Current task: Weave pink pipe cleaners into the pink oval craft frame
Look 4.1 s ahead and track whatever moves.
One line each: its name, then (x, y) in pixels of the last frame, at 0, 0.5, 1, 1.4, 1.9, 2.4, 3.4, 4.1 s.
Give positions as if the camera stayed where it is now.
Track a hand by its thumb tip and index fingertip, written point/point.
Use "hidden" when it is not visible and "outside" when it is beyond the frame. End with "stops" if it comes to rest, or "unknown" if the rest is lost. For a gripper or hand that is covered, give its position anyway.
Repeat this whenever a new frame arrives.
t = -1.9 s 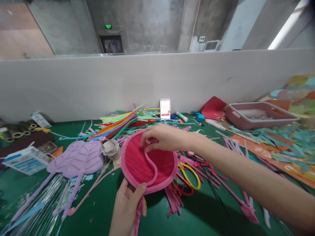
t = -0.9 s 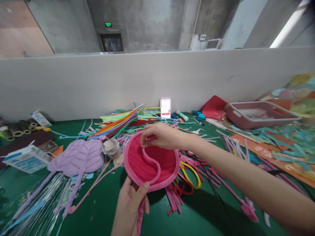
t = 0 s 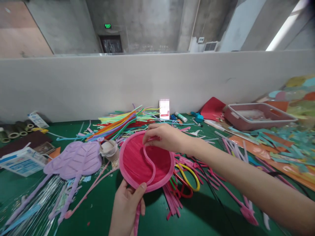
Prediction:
pink oval fan frame: (147, 162) (146, 162) (140, 162) (142, 163) (142, 165) (136, 165) (122, 160) (144, 164)
light pink pipe cleaner: (150, 162) (150, 163) (141, 161) (145, 162) (145, 163) (139, 164) (124, 160) (145, 164)
left hand: (149, 179)/(141, 175) (149, 181)/(142, 178) (143, 180)/(136, 177) (144, 181)/(138, 179) (145, 184)/(138, 182) (142, 186)/(135, 184) (133, 181)/(123, 172) (150, 187)/(139, 173)
right hand: (146, 143)/(144, 145) (146, 145)/(147, 145) (156, 136)/(154, 137) (148, 164)/(145, 145) (149, 167)/(146, 145) (142, 163)/(140, 144) (183, 174)/(180, 164) (152, 166)/(152, 156)

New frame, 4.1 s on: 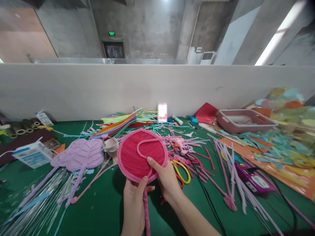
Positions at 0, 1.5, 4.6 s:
pink oval fan frame: (143, 156) (138, 176) (139, 176)
light pink pipe cleaner: (144, 157) (139, 174) (138, 175)
lavender fan with blue tassel: (85, 155) (73, 125) (200, 127)
lavender wing-shaped fan: (62, 159) (62, 159) (57, 148)
left hand: (148, 174)/(139, 165) (77, 177)/(87, 186) (45, 177)/(43, 178)
right hand: (150, 157)/(150, 151) (143, 176)/(140, 162) (182, 146)/(185, 145)

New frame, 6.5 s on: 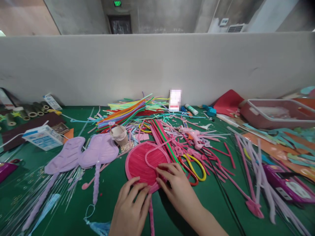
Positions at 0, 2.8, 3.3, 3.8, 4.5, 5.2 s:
red and yellow scissors: (188, 165) (190, 163) (205, 173) (230, 173) (189, 172) (174, 155)
right hand: (160, 176)/(154, 169) (197, 174)/(189, 159) (212, 180)/(196, 154) (244, 188)/(227, 168) (190, 178)/(181, 172) (170, 162)/(175, 161)

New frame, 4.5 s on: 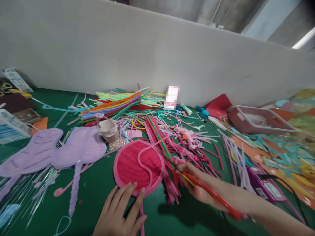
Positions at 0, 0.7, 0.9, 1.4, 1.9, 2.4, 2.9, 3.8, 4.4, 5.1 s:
red and yellow scissors: (190, 178) (172, 157) (171, 156) (170, 158) (169, 160) (172, 160) (206, 180) (201, 188) stops
left hand: (141, 212)/(145, 192) (141, 213)/(144, 193) (141, 213)/(144, 193) (141, 212)/(145, 191) (141, 211)/(144, 192) (140, 209)/(144, 191) (140, 211)/(144, 192) (135, 211)/(141, 197) (140, 210)/(143, 194) (152, 214)/(144, 200)
right hand: (193, 188)/(177, 175) (168, 165)/(171, 163) (166, 163)/(171, 160) (165, 159)/(168, 159) (160, 162)/(166, 158) (164, 162)/(170, 158) (199, 173)/(205, 171) (149, 172)/(150, 174) (152, 172)/(152, 173) (143, 150)/(147, 151)

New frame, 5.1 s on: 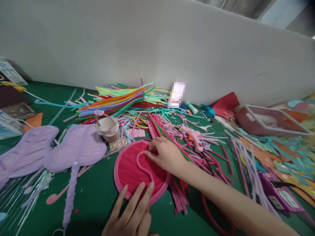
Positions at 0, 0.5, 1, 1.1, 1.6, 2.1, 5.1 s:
left hand: (158, 228)/(148, 210) (149, 199)/(146, 204) (152, 205)/(145, 201) (153, 204)/(145, 199) (126, 193)/(128, 179) (155, 195)/(158, 168) (101, 208)/(106, 211)
right hand: (146, 152)/(150, 153) (149, 151)/(154, 153) (154, 148)/(154, 150) (157, 145)/(157, 147) (205, 155)/(203, 158) (197, 178)/(195, 181) (152, 229)/(144, 206)

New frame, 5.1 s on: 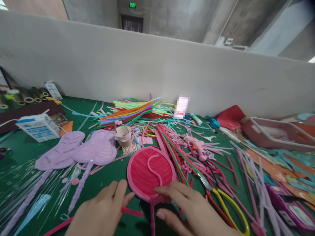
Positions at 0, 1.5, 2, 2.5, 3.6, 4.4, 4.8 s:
dark pink pipe cleaner: (121, 210) (141, 170) (144, 171) (139, 167) (169, 166) (175, 165) (171, 164)
left hand: (120, 195)/(122, 200) (170, 169)/(166, 176) (174, 176)/(168, 182) (170, 175)/(164, 182) (169, 173)/(166, 178) (171, 174)/(168, 182) (162, 164)/(165, 164)
right hand: (160, 212)/(153, 195) (187, 165)/(177, 167) (178, 167)/(172, 165) (178, 171)/(169, 166) (178, 170)/(169, 169) (177, 170)/(170, 175) (177, 171)/(170, 169)

